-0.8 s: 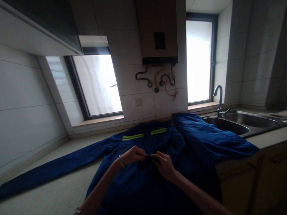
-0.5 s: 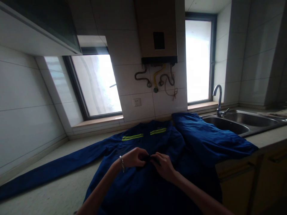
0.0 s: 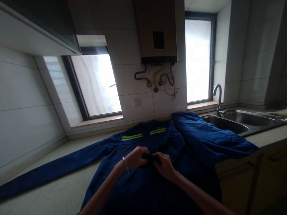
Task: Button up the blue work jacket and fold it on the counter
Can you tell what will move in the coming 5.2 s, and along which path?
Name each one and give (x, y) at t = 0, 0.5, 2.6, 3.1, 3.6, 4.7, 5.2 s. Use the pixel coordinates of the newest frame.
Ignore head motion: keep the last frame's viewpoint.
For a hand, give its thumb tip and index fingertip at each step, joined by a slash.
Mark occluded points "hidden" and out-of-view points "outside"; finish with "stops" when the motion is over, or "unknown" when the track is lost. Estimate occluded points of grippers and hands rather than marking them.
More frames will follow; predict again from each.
blue work jacket with yellow reflective stripes: (148, 167) (148, 167) hidden (145, 156) (146, 154) stops
left hand: (147, 161)/(148, 160) (146, 161)/(147, 161) (123, 158)/(120, 152) (135, 144)/(131, 142) (145, 141)/(142, 137) (145, 141)/(143, 138) (135, 135)/(137, 134)

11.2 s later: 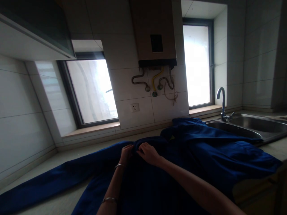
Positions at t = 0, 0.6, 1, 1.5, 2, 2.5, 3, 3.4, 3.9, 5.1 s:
blue work jacket with yellow reflective stripes: (147, 176) (149, 174) (148, 174) (148, 173) (148, 174) (152, 173) stops
left hand: (134, 145)/(134, 146) (141, 150)/(139, 144) (129, 149)/(133, 142) (130, 146)/(133, 141) (133, 147)/(135, 141) (155, 147)/(157, 142) (156, 140)/(157, 139) (154, 139)/(154, 138) (156, 140)/(155, 139) (155, 140)/(155, 136)
right hand: (138, 152)/(140, 151) (157, 148)/(159, 138) (160, 139)/(159, 136) (161, 140)/(159, 132) (160, 137)/(157, 135) (158, 136)/(156, 134) (159, 137)/(156, 132) (157, 137)/(160, 139) (160, 138)/(160, 138) (161, 132)/(160, 133)

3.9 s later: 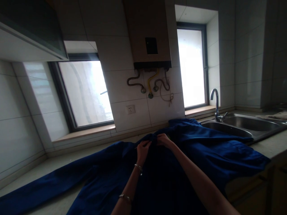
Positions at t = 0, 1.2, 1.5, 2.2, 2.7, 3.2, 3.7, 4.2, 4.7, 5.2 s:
blue work jacket with yellow reflective stripes: (148, 176) (149, 177) (147, 176) (143, 168) (146, 171) (143, 170) stops
left hand: (151, 142)/(151, 141) (151, 143)/(151, 138) (144, 146)/(140, 141) (128, 127)/(131, 130) (141, 152)/(137, 148) (140, 153)/(138, 149) stops
right hand: (155, 140)/(155, 140) (156, 134)/(155, 135) (158, 134)/(157, 131) unknown

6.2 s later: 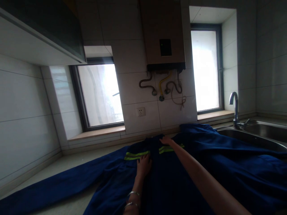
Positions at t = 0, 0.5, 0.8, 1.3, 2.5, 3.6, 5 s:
left hand: (150, 160)/(150, 155) (154, 161)/(149, 154) (155, 161)/(154, 154) (155, 162)/(154, 155) (132, 154)/(134, 147) (128, 157)/(130, 150) (136, 160)/(136, 155)

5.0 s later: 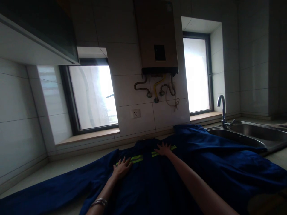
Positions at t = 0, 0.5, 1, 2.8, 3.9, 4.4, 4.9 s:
blue work jacket with yellow reflective stripes: (149, 181) (149, 181) (149, 181) (149, 181) (153, 190) stops
right hand: (155, 150)/(158, 145) (155, 149)/(158, 144) (157, 148)/(161, 143) (225, 176)/(219, 173) (227, 179)/(230, 187) outside outside

